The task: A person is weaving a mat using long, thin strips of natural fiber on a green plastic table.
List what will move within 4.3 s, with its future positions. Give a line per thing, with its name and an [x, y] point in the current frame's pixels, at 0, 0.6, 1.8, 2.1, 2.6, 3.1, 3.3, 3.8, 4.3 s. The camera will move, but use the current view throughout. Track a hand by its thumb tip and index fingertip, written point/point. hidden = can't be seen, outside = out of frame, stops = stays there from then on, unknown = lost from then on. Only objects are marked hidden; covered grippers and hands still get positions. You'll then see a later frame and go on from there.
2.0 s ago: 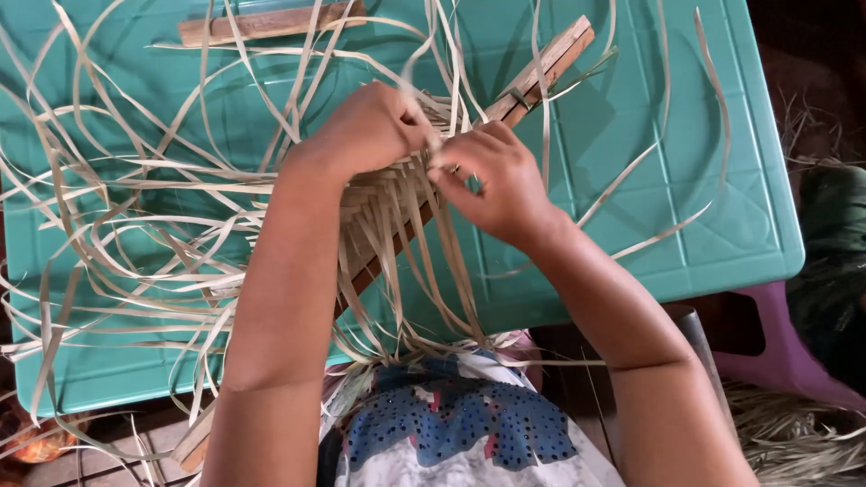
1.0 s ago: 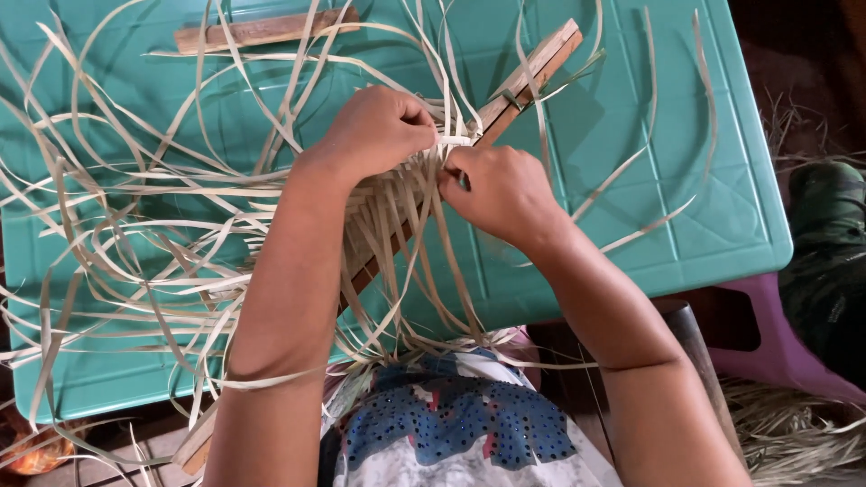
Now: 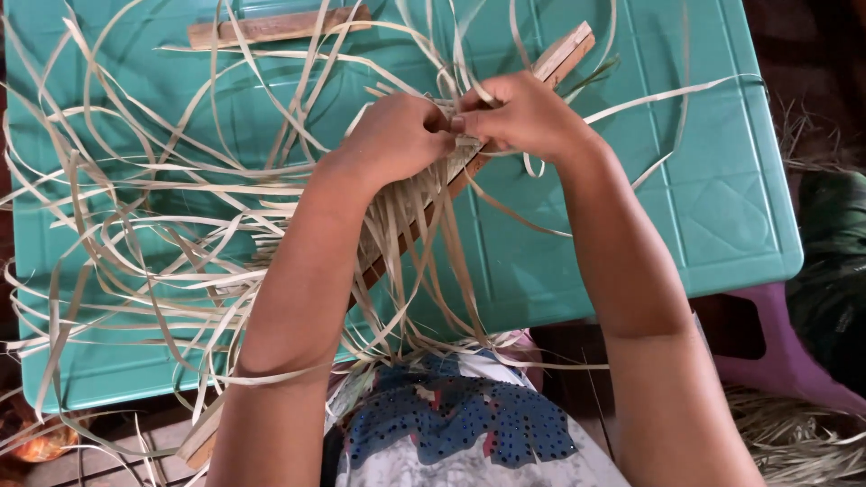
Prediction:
bunch of pale fiber strips: [480, 95] [497, 111] [460, 154] [467, 100] [485, 61] [479, 131] [486, 131] [482, 138] [497, 57]
left hand: [447, 142]/[437, 156] [452, 136]/[422, 156] [457, 139]/[428, 153] [453, 136]/[436, 153] [461, 142]/[445, 156] [451, 139]/[434, 155] [459, 130]/[432, 153] [462, 126]/[427, 147] [457, 132]/[433, 144]
right hand: [454, 126]/[459, 125] [464, 150]/[462, 149] [472, 187]/[485, 183] [479, 111]/[498, 115] [471, 100]/[510, 123] [461, 179]/[495, 175] [467, 181]/[477, 171] [476, 165]/[495, 160] [489, 80]/[519, 66]

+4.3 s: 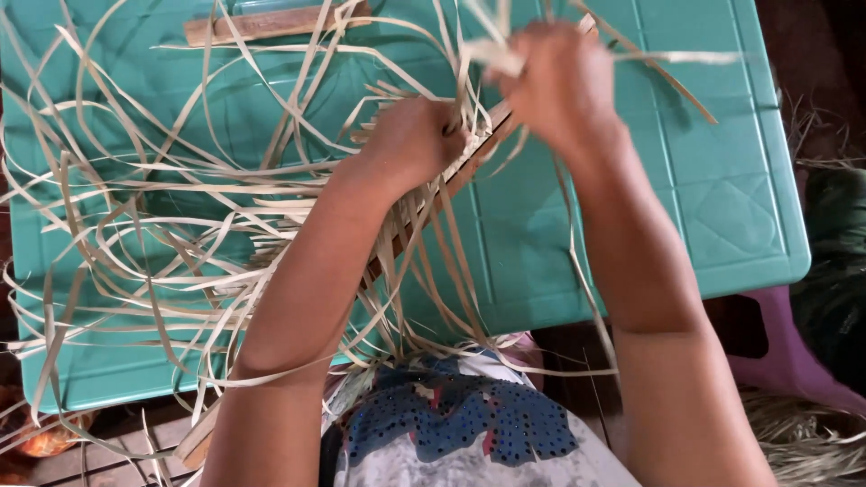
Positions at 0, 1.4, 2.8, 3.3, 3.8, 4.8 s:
bunch of pale fiber strips: [498, 54] [534, 171] [519, 6] [555, 58] [437, 29] [428, 45]
left hand: [455, 132]/[431, 145] [476, 140]/[445, 154] [479, 156]/[443, 158] [482, 153]/[446, 106] [475, 151]/[441, 151] [478, 143]/[459, 139]
right hand: [489, 79]/[519, 64] [484, 227]/[480, 208] [457, 127]/[489, 127] [607, 181]/[610, 161] outside [485, 125]/[477, 123]

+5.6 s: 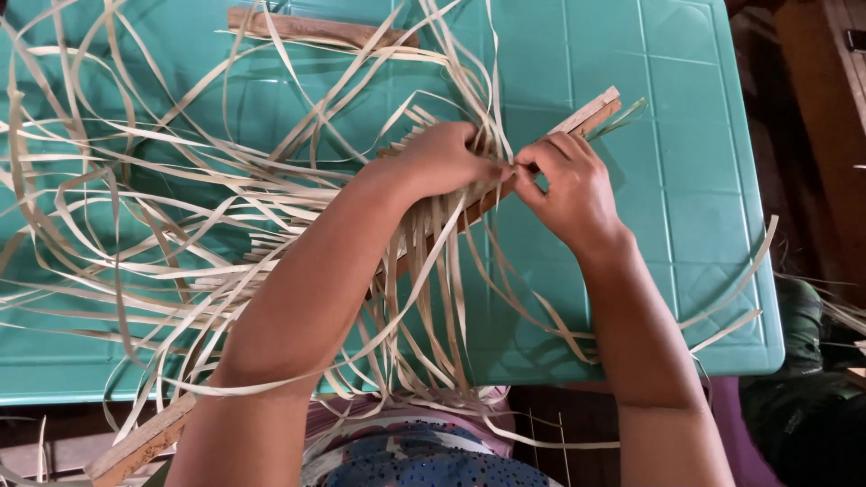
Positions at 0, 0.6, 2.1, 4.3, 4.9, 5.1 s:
partly woven fiber mat: [419, 227] [419, 229] [419, 234] [399, 218] [388, 217] [384, 212]
long pale fiber strip: hidden hidden hidden [387, 288] [271, 290] [318, 230]
left hand: [515, 174]/[480, 167] [496, 163]/[467, 171] [505, 188]/[481, 171] [501, 122]/[447, 139] [432, 148]/[406, 152] [370, 202]/[336, 199]
right hand: [527, 162]/[523, 164] [517, 166]/[513, 159] [508, 168]/[512, 162] outside/[386, 2] [492, 164]/[500, 151] [491, 161]/[499, 148]

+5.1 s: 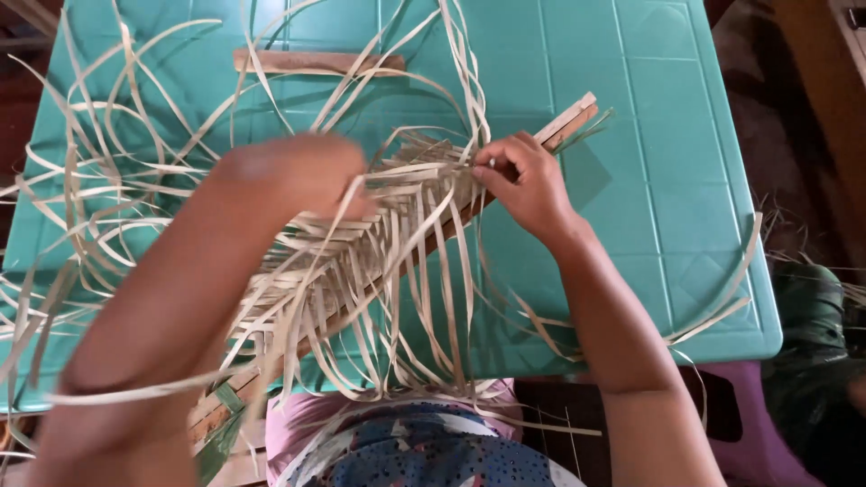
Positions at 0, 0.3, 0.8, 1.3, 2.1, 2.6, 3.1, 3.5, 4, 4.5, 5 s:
partly woven fiber mat: [379, 223] [381, 216] [402, 223] [409, 221] [399, 223] stops
long pale fiber strip: [325, 243] [403, 334] [279, 139] [227, 166] stops
bunch of pale fiber strips: hidden hidden hidden hidden [473, 138] [504, 131] [391, 233] [445, 185] [484, 177] [487, 152] [482, 144]
left hand: [362, 215]/[333, 214] outside/[447, 469] [514, 106]/[489, 119] [466, 171]/[456, 173] [457, 170]/[457, 172] [458, 171]/[451, 179] [456, 172]/[451, 176] [464, 170]/[456, 176] [459, 170]/[454, 181] [465, 171]/[463, 176] [463, 164]/[447, 175]
right hand: [473, 171]/[479, 159] [480, 169]/[479, 160] [478, 180]/[459, 182] [501, 179]/[507, 163] [480, 166]/[484, 161] [475, 157]/[482, 158] [444, 256]/[418, 245] [475, 240]/[472, 235] [462, 214]/[474, 216] [499, 154]/[509, 165] [483, 168]/[478, 164]

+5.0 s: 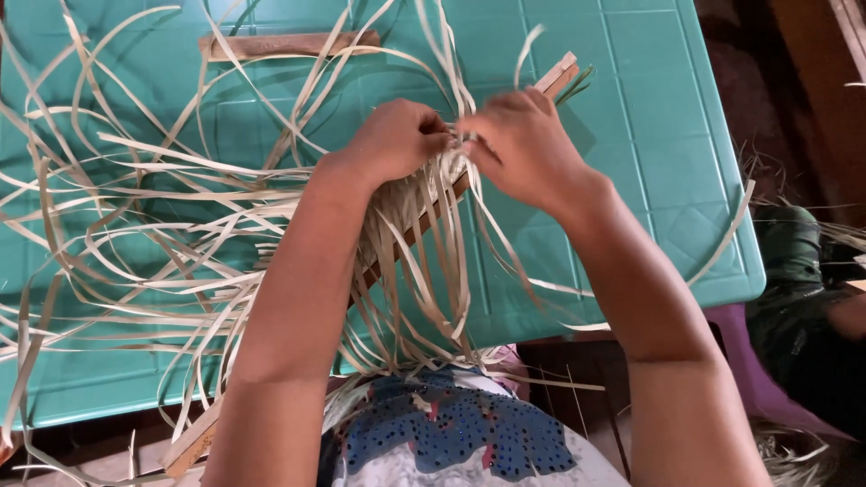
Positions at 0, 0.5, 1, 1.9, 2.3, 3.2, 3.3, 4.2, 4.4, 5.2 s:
bunch of pale fiber strips: [467, 115] [469, 136] [468, 152] [496, 70] [467, 92] [509, 112] [500, 129] [515, 133] [512, 135] [524, 76]
right hand: [470, 140]/[464, 136] [475, 166]/[480, 158] [465, 163]/[467, 150] [494, 73]/[503, 46] [457, 124]/[466, 134] [488, 162]/[486, 161] [469, 177]/[473, 179] [478, 165]/[474, 172] [475, 173]/[479, 183] [496, 103]/[495, 110]

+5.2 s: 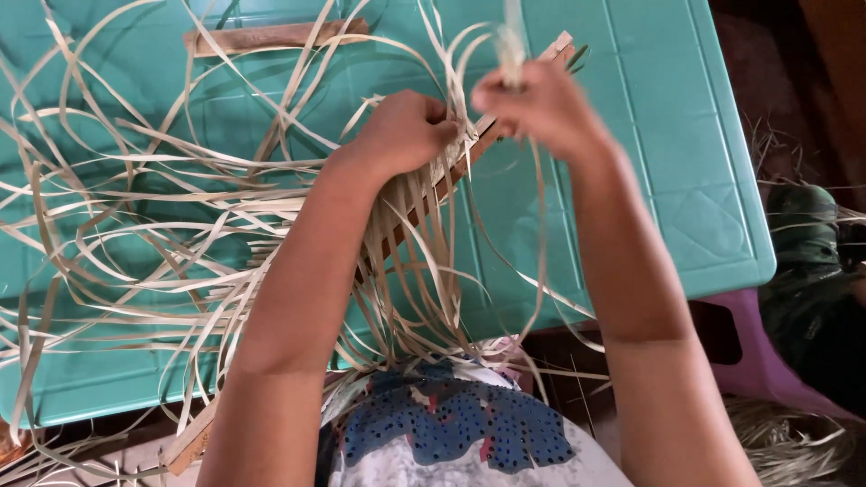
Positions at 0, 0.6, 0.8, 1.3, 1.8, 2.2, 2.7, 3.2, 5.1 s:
bunch of pale fiber strips: [509, 61] [494, 105] [502, 112] [506, 138] [504, 143] [528, 113] [548, 73] [517, 59] [449, 13]
left hand: [451, 128]/[424, 141] [448, 130]/[421, 143] [456, 134]/[432, 146] [464, 126]/[440, 146] [454, 128]/[437, 147] [457, 127]/[434, 146] [462, 143]/[437, 135] [467, 145]/[447, 151] [457, 148]/[453, 138]
right hand: [481, 90]/[481, 98] [462, 161]/[465, 155] [466, 167]/[466, 156] [459, 180]/[468, 185] [466, 184]/[474, 184] [487, 136]/[484, 139] [505, 38]/[502, 42] [532, 86]/[539, 56] outside

